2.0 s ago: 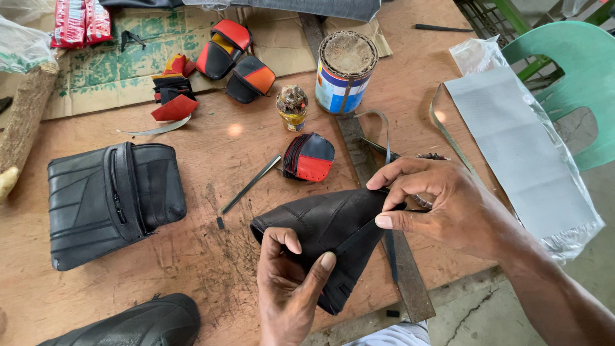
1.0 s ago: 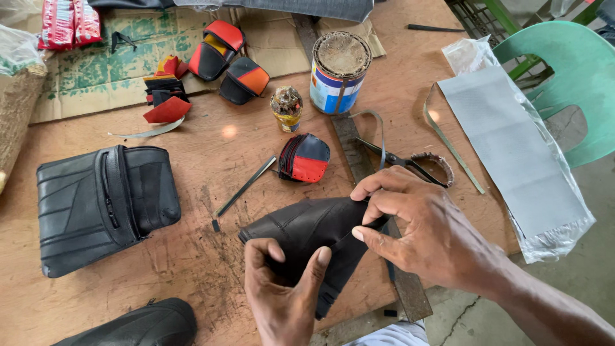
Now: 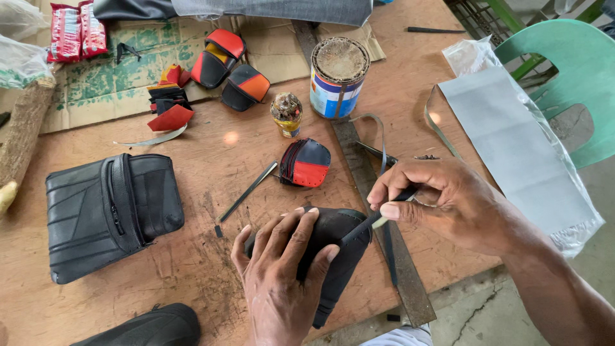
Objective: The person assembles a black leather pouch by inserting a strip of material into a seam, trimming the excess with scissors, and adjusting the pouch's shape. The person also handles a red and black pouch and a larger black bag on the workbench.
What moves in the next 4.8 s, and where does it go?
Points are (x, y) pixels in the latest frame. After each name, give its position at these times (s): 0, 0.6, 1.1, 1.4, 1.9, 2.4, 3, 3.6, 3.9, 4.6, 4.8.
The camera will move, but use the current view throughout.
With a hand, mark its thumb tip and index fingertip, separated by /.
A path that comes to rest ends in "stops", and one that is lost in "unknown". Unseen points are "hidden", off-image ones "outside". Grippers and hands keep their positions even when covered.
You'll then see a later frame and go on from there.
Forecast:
black leather pouch being assembled: (329, 248) (326, 249) (310, 253) (322, 232) (327, 230) (324, 226) (320, 224) (322, 223) (321, 224) (331, 229) (331, 231)
black leather seam strip: (365, 227) (356, 228) (341, 252) (332, 278) (326, 289) (319, 289) (330, 264) (330, 261) (327, 259) (343, 230) (343, 230)
left hand: (333, 249)/(309, 212) (330, 253)/(304, 217) (312, 277)/(290, 232) (351, 294)/(319, 243) (344, 290)/(322, 248) (336, 311)/(316, 248) (316, 289)/(314, 248) (314, 290)/(316, 249) (312, 287)/(312, 246) (327, 253)/(307, 212) (327, 254)/(307, 213)
right hand: (387, 212)/(396, 214) (379, 205)/(383, 206) (354, 240)/(362, 240) (338, 276)/(346, 266) (344, 288)/(356, 284) (330, 286)/(340, 281) (335, 251)/(348, 239) (333, 243)/(345, 231) (333, 243)/(344, 231) (357, 210)/(366, 198) (354, 210)/(362, 197)

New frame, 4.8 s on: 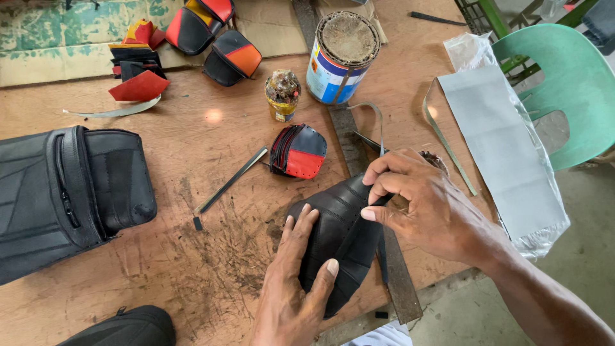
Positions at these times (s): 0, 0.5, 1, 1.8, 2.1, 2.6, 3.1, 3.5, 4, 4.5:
black leather pouch being assembled: (338, 238) (324, 273) (339, 271) (339, 269) (336, 274) (337, 284) (356, 219) (338, 238) stops
black leather seam strip: (352, 238) (339, 278) (355, 243) (354, 237) (357, 228) (369, 233) (364, 296) (353, 316) (351, 306) (370, 272)
left hand: (333, 264)/(310, 215) (322, 301)/(307, 238) (338, 264)/(324, 212) (335, 265)/(323, 216) (320, 241)/(312, 214) (339, 271)/(325, 218) (369, 293)/(359, 244) (359, 306)/(336, 259) (364, 312)/(337, 258) (354, 297)/(335, 256)
right hand: (368, 218)/(376, 204) (352, 257)/(369, 243) (371, 230)/(384, 219) (364, 221)/(368, 214) (363, 209)/(366, 210) (365, 215)/(363, 215) (380, 302)/(393, 283) (377, 313)/(397, 308) (374, 304)/(388, 298) (379, 274)/(390, 265)

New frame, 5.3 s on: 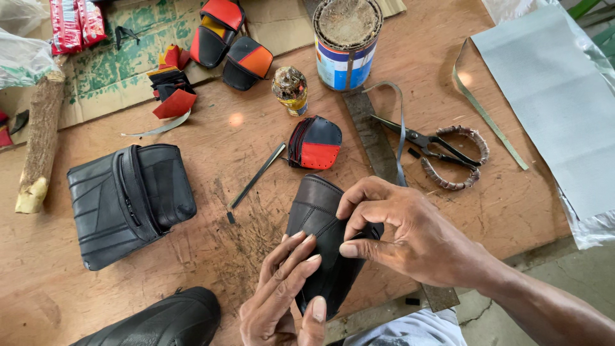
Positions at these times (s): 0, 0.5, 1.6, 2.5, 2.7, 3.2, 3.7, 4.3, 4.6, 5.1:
black leather pouch being assembled: (325, 238) (321, 249) (323, 265) (314, 270) (308, 274) (314, 271) (315, 271) (314, 278) (313, 284) (332, 288)
black leather seam strip: (342, 263) (339, 269) (336, 271) (319, 283) (316, 282) (321, 277) (318, 281) (322, 296) (322, 297) hidden
left hand: (321, 294)/(316, 257) (317, 298)/(331, 289) (313, 312)/(324, 310) (289, 320)/(294, 298) (294, 306)/(276, 250) (301, 280)/(279, 230) (302, 286)/(285, 242) (306, 320)/(291, 249) (300, 318)/(286, 249) (335, 333)/(312, 271)
right hand: (345, 256)/(355, 245) (339, 266)/(352, 254) (353, 234)/(335, 198) (337, 271)/(307, 221) (332, 267)/(306, 214) (340, 271)/(295, 215) (326, 268)/(310, 212) (332, 274)/(302, 238) (348, 247)/(306, 232) outside/(314, 283)

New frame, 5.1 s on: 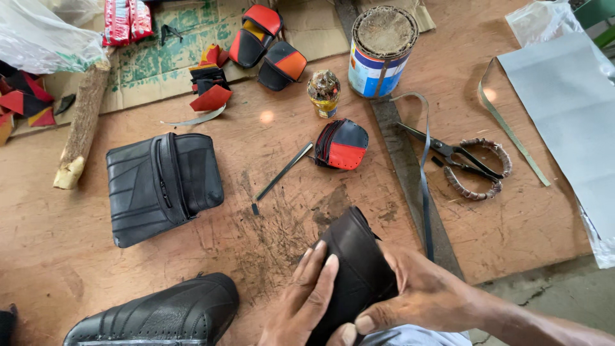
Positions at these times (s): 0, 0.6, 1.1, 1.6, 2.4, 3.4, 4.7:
black leather pouch being assembled: (354, 274) (357, 276) (353, 265) (374, 246) (400, 214) (400, 209) (358, 234)
thin black strip with grey-green backing: (503, 125) (503, 125) (503, 125) (503, 125) (503, 125) (465, 163) (464, 179)
left hand: (353, 318)/(334, 258) (358, 321)/(344, 263) (343, 312)/(339, 266) (380, 283)/(348, 236) (403, 221)/(385, 187) (392, 218)/(374, 186) (343, 245)/(321, 211)
right hand: (362, 327)/(337, 268) (384, 318)/(353, 284) (370, 304)/(343, 271) (417, 205)/(397, 229) (442, 187)/(442, 167) (467, 177)/(470, 170) (426, 218)/(422, 216)

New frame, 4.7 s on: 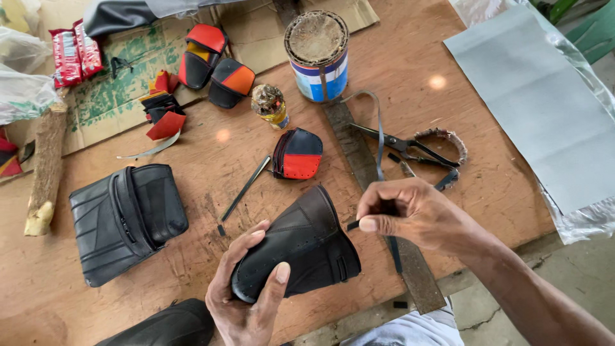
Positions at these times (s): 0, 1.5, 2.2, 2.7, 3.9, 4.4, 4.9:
black leather pouch being assembled: (298, 252) (265, 272) (267, 272) (264, 270) (266, 269) (272, 264) (272, 261)
thin black strip with grey-green backing: (400, 183) (297, 262) (301, 258) (348, 210) (307, 255) (290, 247) (292, 244)
left hand: (283, 265)/(260, 234) (262, 292)/(235, 263) (266, 293)/(237, 265) (249, 291)/(225, 264) (250, 290)/(224, 265) (261, 275)/(243, 253) (258, 269)/(239, 245)
right hand: (364, 227)/(364, 224) (302, 272)/(316, 262) (306, 266)/(322, 255) (325, 226)/(325, 222) (312, 259)/(316, 254) (295, 253)/(307, 251) (298, 248)/(310, 245)

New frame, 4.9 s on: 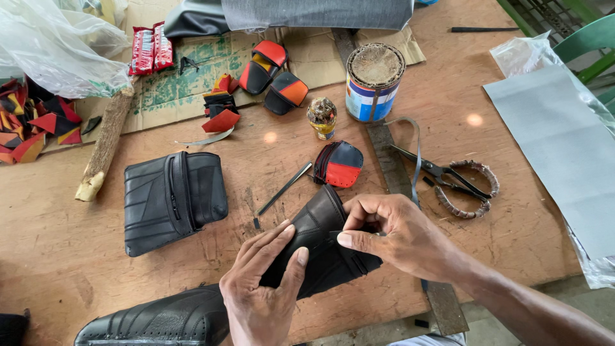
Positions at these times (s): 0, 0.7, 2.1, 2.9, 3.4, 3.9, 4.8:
thin black strip with grey-green backing: (335, 235) (330, 241) (337, 246) (330, 255) (329, 258) stops
left hand: (303, 251)/(289, 227) (301, 251)/(286, 226) (307, 261)/(291, 237) (309, 263)/(293, 239) (310, 271)/(293, 243) (309, 270)/(292, 243) (306, 268)/(290, 243)
right hand: (343, 238)/(352, 238) (356, 283)/(343, 273) (348, 246)/(360, 243) (337, 256)/(351, 248) (336, 263)/(348, 252) (335, 264)/(342, 252) (331, 265)/(341, 254)

